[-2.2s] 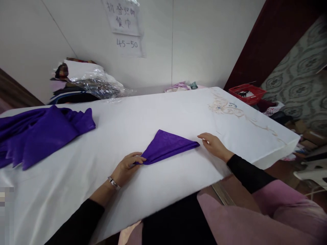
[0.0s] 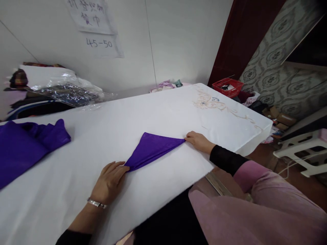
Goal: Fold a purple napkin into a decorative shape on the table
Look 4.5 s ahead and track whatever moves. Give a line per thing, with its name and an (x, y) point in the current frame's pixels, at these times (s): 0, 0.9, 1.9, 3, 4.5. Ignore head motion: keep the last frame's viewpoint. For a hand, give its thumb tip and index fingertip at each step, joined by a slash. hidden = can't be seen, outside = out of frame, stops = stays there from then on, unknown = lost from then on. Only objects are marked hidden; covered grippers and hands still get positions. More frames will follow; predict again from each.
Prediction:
left hand: (124, 173)/(130, 169) (139, 168)/(135, 167) (154, 154)/(157, 151) (154, 156)/(154, 161) (161, 154)/(154, 158)
right hand: (188, 140)/(184, 142) (185, 142)/(184, 142) (179, 142)/(176, 142) (172, 144)/(180, 145) (169, 149)/(175, 146)

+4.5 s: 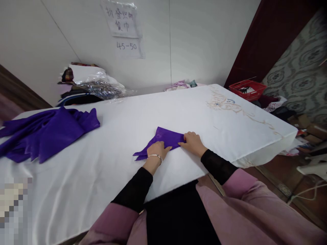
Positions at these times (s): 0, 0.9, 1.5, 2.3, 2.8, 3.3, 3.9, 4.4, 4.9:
left hand: (171, 146)/(165, 149) (152, 153)/(150, 154) (152, 153)/(161, 150) stops
right hand: (179, 143)/(185, 142) (194, 139)/(193, 138) (169, 161)/(164, 147) (195, 138)/(191, 138) (196, 137)/(194, 138) (197, 136)/(195, 138) (198, 136)/(195, 139) (198, 137)/(195, 139) (182, 139)/(182, 131)

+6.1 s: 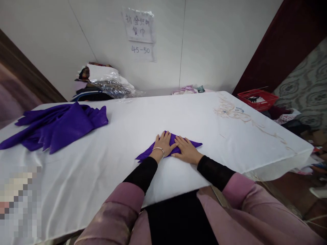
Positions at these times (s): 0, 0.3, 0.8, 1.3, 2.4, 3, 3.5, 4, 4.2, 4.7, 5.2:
right hand: (172, 155)/(174, 139) (183, 157)/(185, 142) (173, 134)/(174, 135) (187, 138)/(186, 140) (181, 134)/(181, 135) (197, 142)/(194, 141) (200, 145)/(197, 143) (201, 143)/(200, 146) stops

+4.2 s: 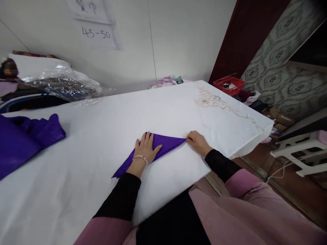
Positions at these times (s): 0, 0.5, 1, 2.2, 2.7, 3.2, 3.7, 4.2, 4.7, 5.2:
right hand: (187, 139)/(186, 141) (188, 139)/(186, 141) (188, 139)/(187, 140) (184, 141)/(180, 138) (184, 142)/(180, 140) (184, 141)/(180, 140) (182, 144)/(179, 140) (180, 142)/(178, 142) (180, 142)/(178, 142) (176, 143)/(176, 145)

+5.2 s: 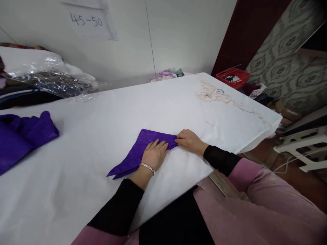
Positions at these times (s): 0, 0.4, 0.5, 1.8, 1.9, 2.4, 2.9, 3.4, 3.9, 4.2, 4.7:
purple triangular folded napkin: (149, 145) (149, 146) (149, 146) (151, 148) (151, 147) (150, 152) stops
left hand: (167, 149)/(169, 144) (163, 151)/(169, 146) (163, 152)/(169, 146) (162, 166)/(156, 152) (154, 168)/(150, 156) (118, 184)/(114, 184) (124, 177)/(121, 177) (119, 178)/(121, 181) (119, 178)/(116, 175) (123, 177)/(121, 179) (122, 179)/(119, 184)
right hand: (176, 142)/(176, 143) (179, 144)/(175, 144) (180, 145)/(175, 144) (175, 159)/(168, 145) (175, 159)/(168, 145) (141, 170)/(134, 164) (127, 170)/(128, 172) (130, 170)/(130, 173) (129, 172)/(128, 173) stops

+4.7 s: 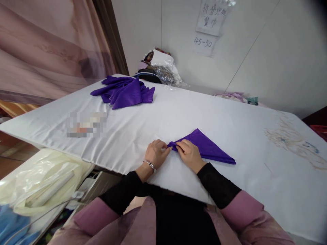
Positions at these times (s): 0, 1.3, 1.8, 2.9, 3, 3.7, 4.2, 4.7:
left hand: (170, 147)/(167, 149) (168, 144)/(169, 142) (169, 142)/(170, 144) (170, 144)/(170, 143) (170, 145)/(170, 143) (172, 147)/(173, 143) (169, 146)/(173, 145) (169, 145)/(171, 142)

